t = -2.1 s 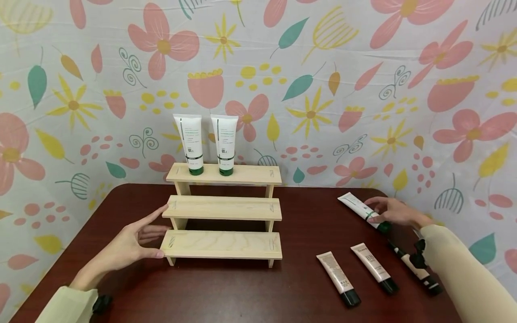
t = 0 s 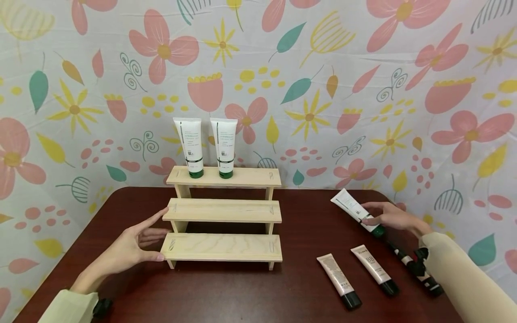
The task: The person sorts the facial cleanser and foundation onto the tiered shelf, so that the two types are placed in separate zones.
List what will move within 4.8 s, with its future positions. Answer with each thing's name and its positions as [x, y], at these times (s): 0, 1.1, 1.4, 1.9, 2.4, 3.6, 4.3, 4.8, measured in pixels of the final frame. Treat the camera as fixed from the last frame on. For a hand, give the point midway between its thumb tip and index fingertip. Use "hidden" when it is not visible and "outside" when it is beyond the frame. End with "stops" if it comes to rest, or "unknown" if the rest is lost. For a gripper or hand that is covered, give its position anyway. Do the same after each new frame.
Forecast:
white facial cleanser tube with green cap: [356, 211] [344, 206] [339, 205] [327, 203] [315, 193] [284, 163] [265, 147] [259, 147]
right hand: [370, 213] [357, 211] [352, 210] [339, 208] [326, 199] [290, 171] [270, 155] [265, 154]

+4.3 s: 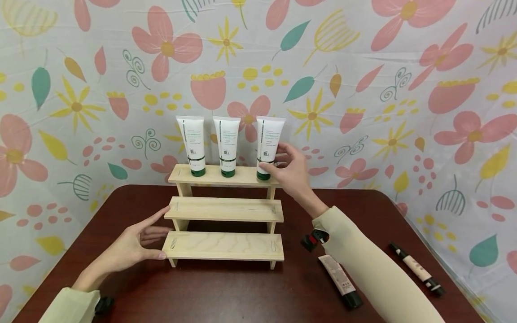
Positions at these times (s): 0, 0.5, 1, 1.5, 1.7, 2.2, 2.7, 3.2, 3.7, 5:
right hand: [273, 154] [268, 153] [267, 153] [267, 153] [267, 154] [280, 165] [306, 193] [329, 224] [344, 244] [349, 275]

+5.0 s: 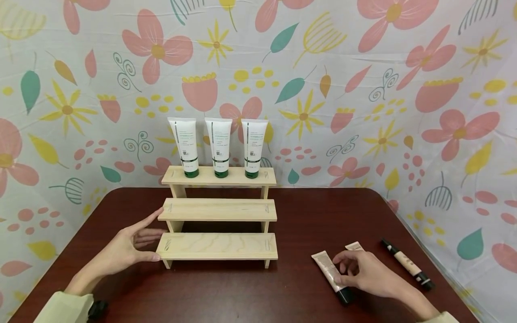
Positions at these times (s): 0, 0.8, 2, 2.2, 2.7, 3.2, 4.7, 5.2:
beige foundation tube with black cap: [332, 276] [331, 276] [330, 275] [330, 275] [329, 276] [326, 273] [305, 250] [292, 241]
right hand: [341, 272] [340, 272] [339, 273] [339, 274] [341, 277] [338, 273] [314, 252] [301, 243]

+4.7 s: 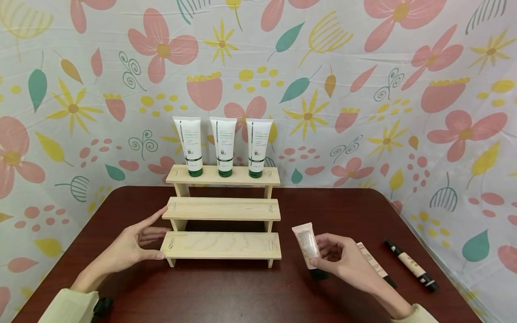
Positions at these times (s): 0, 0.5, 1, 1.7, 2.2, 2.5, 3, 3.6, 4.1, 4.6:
beige foundation tube with black cap: [309, 250] [296, 241] [278, 231] [243, 214] [220, 203] [210, 197] [199, 192] [192, 189] stops
right hand: [318, 252] [305, 244] [287, 235] [251, 217] [228, 204] [217, 199] [207, 193] [200, 191] stops

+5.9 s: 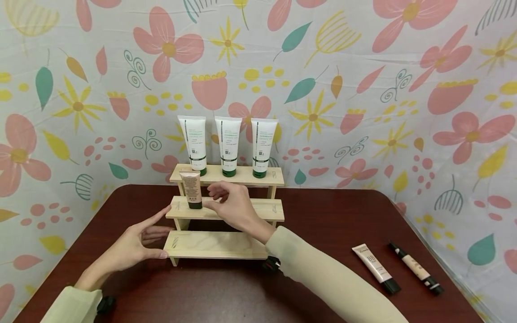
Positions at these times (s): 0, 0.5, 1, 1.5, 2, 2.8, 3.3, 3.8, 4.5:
right hand: [214, 197] [243, 213] [271, 225] [306, 234] [346, 248] [387, 262] [390, 265] [388, 266] [382, 265]

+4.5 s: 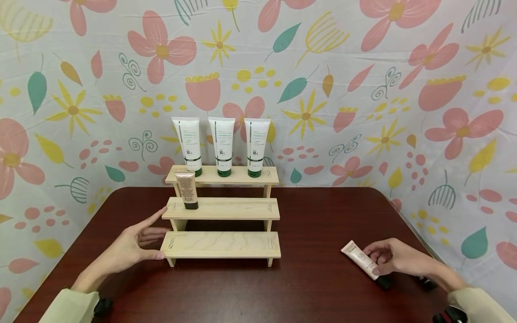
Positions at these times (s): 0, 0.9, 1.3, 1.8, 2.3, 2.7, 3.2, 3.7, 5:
beige BB cream tube with black cap: [365, 264] [360, 261] [353, 256] [346, 251] [335, 244] [323, 238] [309, 230] [291, 223] [235, 194]
right hand: [377, 261] [371, 260] [363, 255] [357, 250] [345, 245] [334, 239] [319, 231] [301, 225] [243, 195]

